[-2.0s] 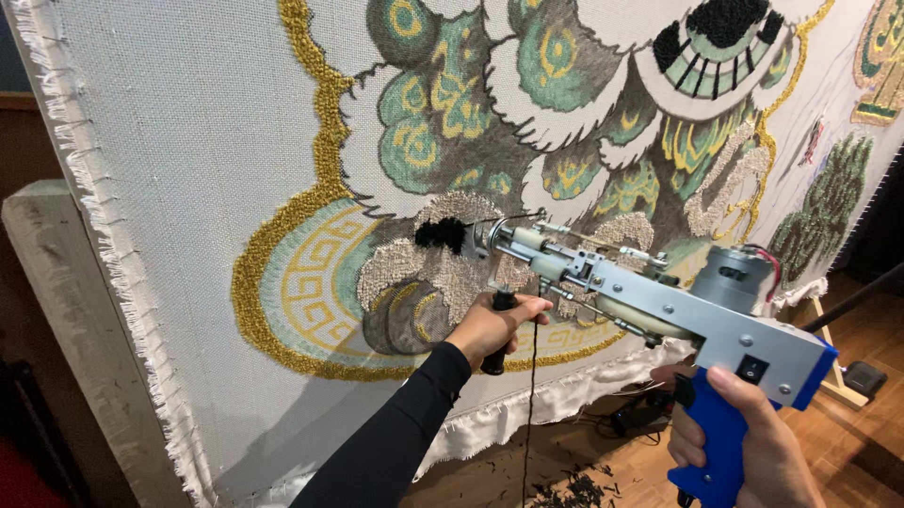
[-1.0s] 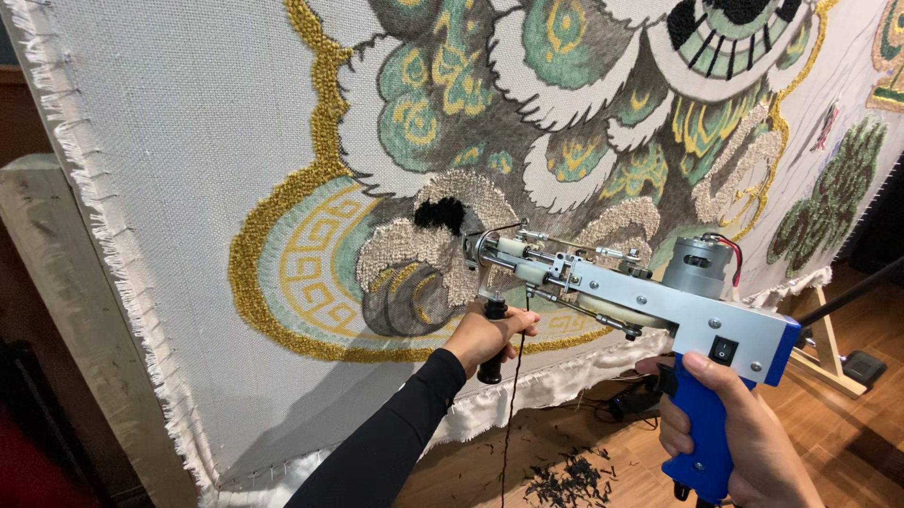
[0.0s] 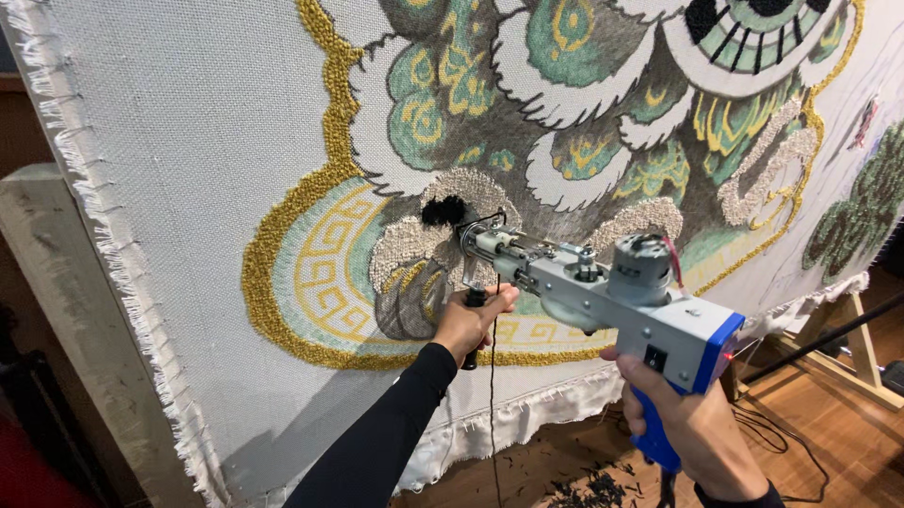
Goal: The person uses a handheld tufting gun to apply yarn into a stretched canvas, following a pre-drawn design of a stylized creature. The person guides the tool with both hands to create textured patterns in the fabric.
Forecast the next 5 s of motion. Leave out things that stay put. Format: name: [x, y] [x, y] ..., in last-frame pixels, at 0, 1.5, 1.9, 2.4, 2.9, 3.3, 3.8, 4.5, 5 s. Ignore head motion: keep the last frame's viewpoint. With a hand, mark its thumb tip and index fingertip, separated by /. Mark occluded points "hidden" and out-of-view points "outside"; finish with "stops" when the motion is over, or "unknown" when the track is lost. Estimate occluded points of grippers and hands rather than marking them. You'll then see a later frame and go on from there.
blue and silver tufting gun: [619, 308] [624, 282] [627, 279] [626, 278] [647, 287] [715, 308] [723, 315] [676, 316] [673, 315]
left hand: [512, 293]/[512, 293] [514, 275]/[512, 276] [516, 271]/[514, 266] [514, 270]/[511, 269] [522, 278]/[522, 271] [559, 294]/[568, 299] [567, 304]/[573, 310] [540, 325]/[544, 335] [541, 335]/[532, 341]
right hand: [622, 352]/[608, 360] [641, 328]/[617, 357] [643, 326]/[615, 355] [644, 328]/[612, 353] [667, 343]/[622, 354] [753, 372]/[688, 372] [766, 377]/[700, 380] [714, 365]/[661, 374] [710, 364]/[658, 374]

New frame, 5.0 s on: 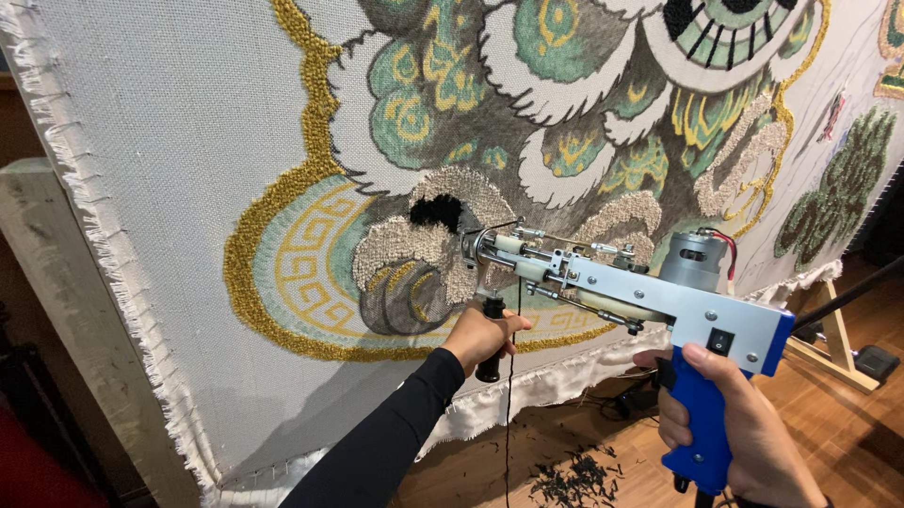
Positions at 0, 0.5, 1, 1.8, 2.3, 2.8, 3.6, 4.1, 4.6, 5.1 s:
blue and silver tufting gun: [655, 301] [661, 300] [637, 294] [609, 286] [613, 279] [609, 268] [610, 267] [683, 287] [732, 298] [666, 303]
left hand: [528, 323]/[520, 328] [536, 317]/[524, 329] [525, 301]/[522, 309] [501, 277]/[501, 279] [505, 271]/[502, 271] [505, 263]/[503, 257] [502, 259]/[501, 253] [541, 275]/[549, 278] [567, 286]/[554, 278] [531, 309]/[531, 316]
right hand: [689, 346]/[640, 358] [698, 351]/[647, 358] [665, 343]/[624, 356] [613, 327]/[599, 354] [621, 322]/[600, 346] [621, 311]/[596, 337] [627, 314]/[597, 337] [718, 346]/[659, 354] [774, 358]/[703, 362] [704, 355]/[657, 367]

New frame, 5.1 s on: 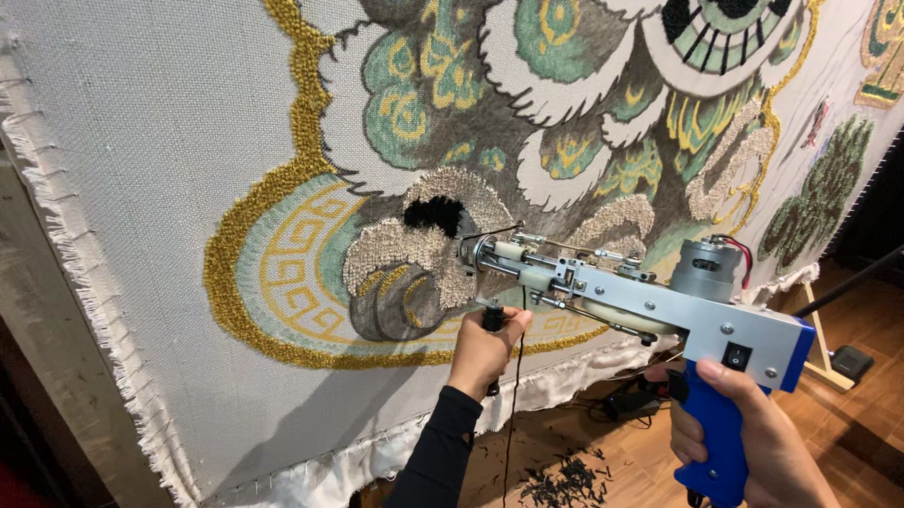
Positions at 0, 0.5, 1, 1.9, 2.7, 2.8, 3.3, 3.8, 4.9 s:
blue and silver tufting gun: [665, 309] [667, 308] [665, 307] [610, 301] [604, 285] [604, 284] [610, 278] [613, 272] [626, 276]
left hand: [526, 315]/[526, 322] [525, 314]/[521, 320] [524, 318]/[519, 327] [472, 302]/[471, 332] [467, 288]/[465, 322] [465, 288]/[465, 321] [465, 282]/[465, 312] [465, 279]/[468, 310] [471, 276]/[471, 303]
right hand: [706, 363]/[656, 375] [705, 360]/[655, 377] [702, 357]/[656, 374] [620, 350]/[594, 359] [617, 335]/[590, 358] [615, 332]/[591, 357] [627, 331]/[599, 355] [629, 320]/[598, 347] [643, 326]/[605, 347]

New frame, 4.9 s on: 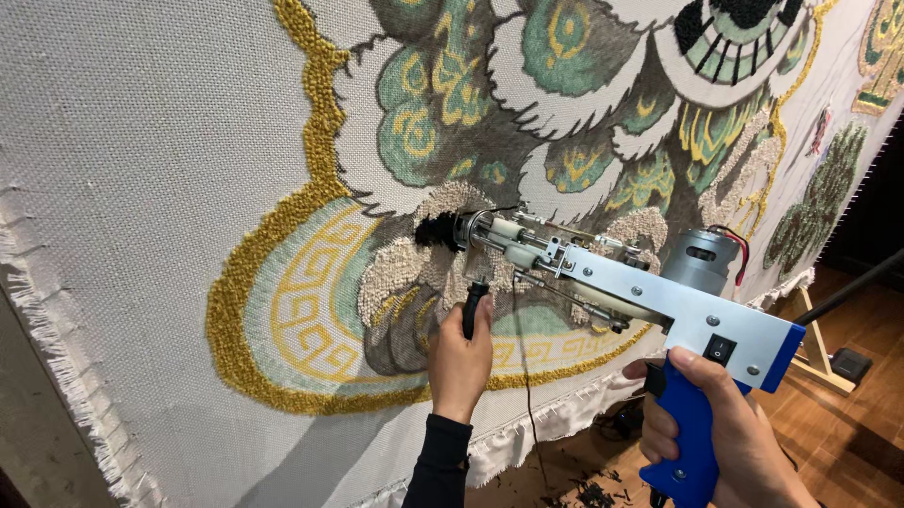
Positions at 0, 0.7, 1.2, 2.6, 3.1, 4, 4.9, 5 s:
blue and silver tufting gun: [653, 298] [750, 329] [705, 333] [682, 332] [688, 329] [645, 327] [632, 317] [633, 315]
left hand: [486, 303]/[486, 330] [573, 319]/[577, 322] [554, 335]/[562, 336] [539, 346]/[540, 346] [543, 343]/[544, 339] [516, 325]/[516, 325] [506, 309]/[506, 302] [507, 307]/[507, 302]
right hand: [677, 351]/[634, 373] [800, 397]/[721, 398] [751, 390]/[694, 399] [727, 388]/[675, 398] [733, 387]/[678, 397] [676, 379]/[632, 394] [651, 366]/[630, 393] [655, 365]/[633, 393]

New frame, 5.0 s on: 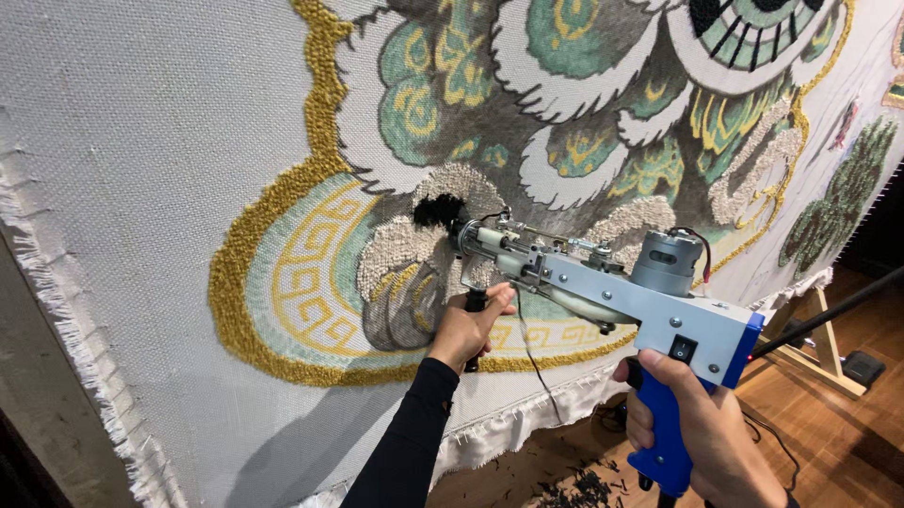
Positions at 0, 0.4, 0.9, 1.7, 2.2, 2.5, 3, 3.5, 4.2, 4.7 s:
blue and silver tufting gun: [633, 305] [635, 305] [636, 297] [637, 280] [638, 280] [639, 279] [710, 314] [750, 329] [689, 329] [665, 324]
left hand: [508, 293]/[509, 288] [507, 292]/[511, 289] [509, 284]/[509, 288] [507, 274]/[510, 276] [509, 271]/[510, 269] [510, 270]/[509, 269] [552, 296]/[556, 294] [573, 318]/[570, 317] [545, 334]/[548, 347] [532, 326]/[531, 343]
right hand: [650, 355]/[627, 382] [649, 351]/[625, 381] [652, 347]/[626, 375] [659, 333]/[622, 359] [661, 331]/[624, 361] [667, 332]/[625, 360] [749, 377]/[683, 379] [796, 394]/[718, 389] [730, 384]/[673, 389] [702, 374]/[646, 383]

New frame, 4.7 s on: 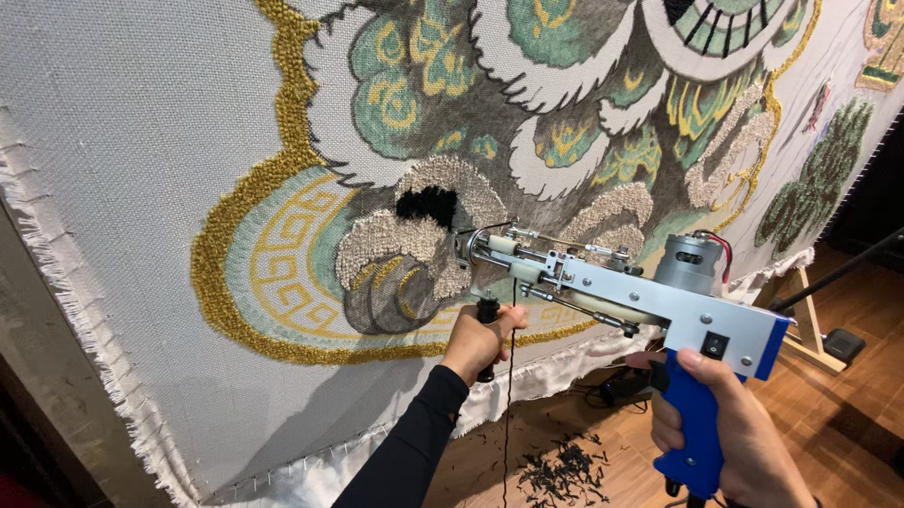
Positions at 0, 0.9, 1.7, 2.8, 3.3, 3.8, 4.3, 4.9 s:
blue and silver tufting gun: [650, 303] [615, 297] [614, 280] [620, 267] [625, 271] [732, 298] [721, 305] [676, 307]
left hand: [521, 308]/[521, 325] [494, 284]/[497, 284] [495, 272]/[497, 272] [495, 258]/[498, 256] [503, 261]/[501, 255] [564, 286]/[569, 292] [564, 303]/[569, 304] [538, 317]/[541, 328]
right hand: [682, 351]/[631, 361] [628, 347]/[602, 371] [635, 327]/[599, 357] [641, 316]/[601, 345] [648, 324]/[603, 344] [773, 360]/[705, 366] [767, 367]/[697, 373] [715, 356]/[662, 371]

